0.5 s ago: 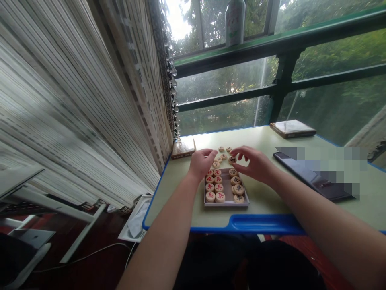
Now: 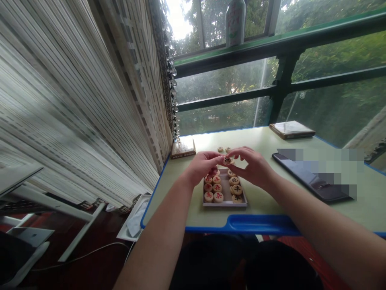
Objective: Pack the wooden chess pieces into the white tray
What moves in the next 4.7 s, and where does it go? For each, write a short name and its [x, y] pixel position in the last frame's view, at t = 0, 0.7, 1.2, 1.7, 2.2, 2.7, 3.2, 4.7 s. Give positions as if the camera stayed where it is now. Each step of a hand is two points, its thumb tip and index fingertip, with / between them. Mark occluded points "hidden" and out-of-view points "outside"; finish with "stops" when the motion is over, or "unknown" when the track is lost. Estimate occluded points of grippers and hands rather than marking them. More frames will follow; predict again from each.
round wooden chess piece: [227, 160] [227, 157] [210, 150] [209, 155] [209, 154] [209, 154] [209, 154] [217, 156]
left hand: [227, 158]/[227, 160] [227, 159]/[225, 160] [209, 151]/[209, 152] [208, 155]/[206, 157] [209, 153]/[206, 157] [209, 153]/[207, 157] [208, 153]/[207, 156] [217, 155]/[218, 155]
right hand: [229, 165]/[227, 159] [230, 162]/[226, 155] [235, 157]/[231, 153] [232, 159]/[229, 152] [233, 161]/[220, 158] [226, 161]/[220, 160] [231, 158]/[228, 160] [242, 194]/[238, 186]

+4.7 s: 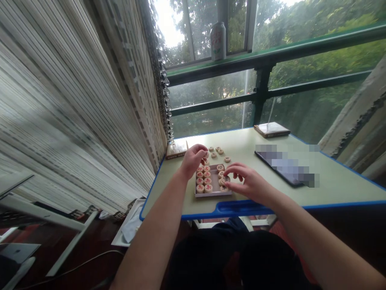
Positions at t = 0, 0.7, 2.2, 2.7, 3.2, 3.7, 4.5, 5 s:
round wooden chess piece: [206, 154] hidden hidden hidden hidden [207, 152] [201, 156] [198, 159]
left hand: [206, 153]/[207, 153] [218, 180]/[219, 187] [216, 176]/[219, 181] [218, 179]/[216, 186] [216, 157]/[218, 159] [206, 154]/[206, 149] [195, 157]/[196, 157] [197, 154]/[198, 154]
right hand: [226, 184]/[224, 178] [227, 192]/[222, 186] [228, 188]/[222, 185] [228, 183]/[224, 183] [229, 182]/[226, 182] [229, 182]/[226, 182] [230, 178]/[227, 180] [229, 143]/[227, 144]

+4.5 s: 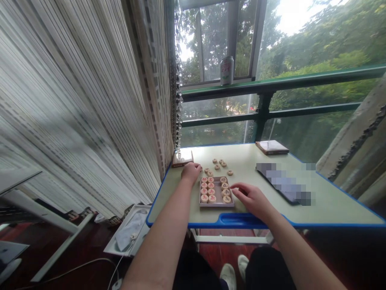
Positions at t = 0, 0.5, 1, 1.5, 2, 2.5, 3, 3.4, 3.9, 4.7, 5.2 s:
round wooden chess piece: [210, 174] [210, 174] [210, 174] [210, 174] [210, 174] [207, 170] [206, 171] [206, 163] [215, 166] stops
left hand: [200, 166]/[200, 166] [202, 164]/[203, 164] [202, 165]/[202, 166] [205, 164]/[203, 161] [211, 171]/[210, 168] [201, 171]/[210, 170] [205, 173]/[210, 168] [209, 166]/[205, 162] [219, 170]/[212, 165] [216, 168]/[213, 164] [217, 171]/[217, 167]
right hand: [233, 189]/[230, 191] [233, 156]/[231, 157] [223, 165]/[220, 160] [222, 168]/[219, 164] [222, 167]/[220, 163] [223, 164]/[220, 163] [224, 163]/[221, 161] [224, 161]/[221, 161] [219, 164]/[216, 161] [221, 168]/[217, 164] [220, 169]/[215, 168]

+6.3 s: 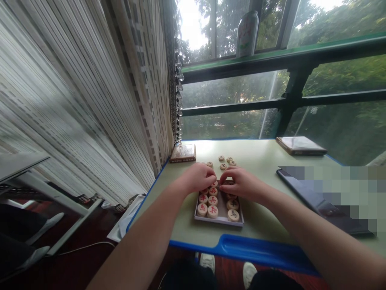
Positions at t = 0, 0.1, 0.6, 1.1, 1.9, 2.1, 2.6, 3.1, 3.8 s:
round wooden chess piece: [223, 167] [223, 167] [223, 167] [223, 167] [223, 167] [223, 167] [223, 167] [228, 167] [231, 171]
left hand: [213, 179]/[216, 182] [213, 179]/[216, 182] [211, 178]/[214, 182] [212, 179]/[214, 183] [212, 178]/[212, 185] [212, 178]/[212, 185] [205, 162]/[209, 161] [197, 164]/[205, 161] [203, 167]/[204, 165]
right hand: [222, 187]/[220, 186] [222, 187]/[219, 185] [224, 185]/[225, 184] [221, 187]/[222, 187] [220, 186]/[222, 188] [220, 187]/[222, 188] [231, 164]/[226, 161] [229, 171]/[224, 168] [229, 173]/[229, 171]

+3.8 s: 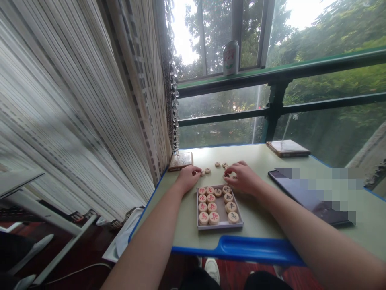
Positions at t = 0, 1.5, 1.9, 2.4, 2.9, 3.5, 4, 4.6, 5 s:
round wooden chess piece: [203, 172] [203, 174] [203, 173] [204, 172] [208, 172] [216, 172] [218, 171] [232, 159] [219, 188]
round wooden chess piece: [226, 176] [218, 190] stops
left hand: [200, 173]/[201, 172] [205, 174]/[205, 172] [206, 175]/[204, 172] [206, 175]/[205, 171] [219, 180]/[217, 169] [218, 177]/[218, 170] [218, 177]/[219, 170] [211, 168]/[212, 168] [210, 167]/[209, 170]
right hand: [225, 177]/[225, 176] [219, 192]/[216, 189] [217, 192]/[216, 189] [223, 177]/[222, 179] [220, 180]/[214, 175] [221, 177]/[217, 172] [223, 176]/[219, 173] [232, 160]/[233, 158] [224, 194]/[217, 188]

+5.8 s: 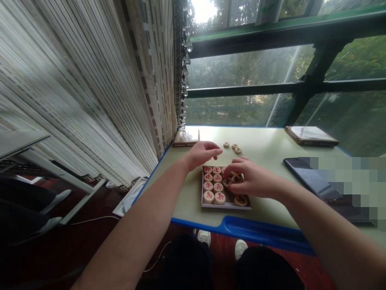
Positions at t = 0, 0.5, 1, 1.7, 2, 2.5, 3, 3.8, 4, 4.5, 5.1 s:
round wooden chess piece: hidden hidden hidden hidden hidden hidden hidden [239, 156] [240, 153] [231, 156] [230, 162]
left hand: [224, 151]/[222, 153] [229, 159]/[227, 160] [229, 161]/[227, 162] [228, 159]/[225, 160] [227, 159]/[225, 160] [227, 160]/[223, 162] [218, 149]/[215, 154] [223, 151]/[217, 151] [224, 152]/[219, 153] [231, 155]/[228, 159] [219, 144]/[217, 151]
right hand: [229, 185]/[224, 180] [229, 184]/[224, 183] [226, 185]/[225, 186] [230, 183]/[223, 183] [228, 184]/[224, 183] [227, 182]/[224, 182] [238, 158]/[234, 155] [237, 158]/[235, 155] [236, 157]/[235, 152] [232, 163]/[227, 146] [230, 167]/[230, 162]

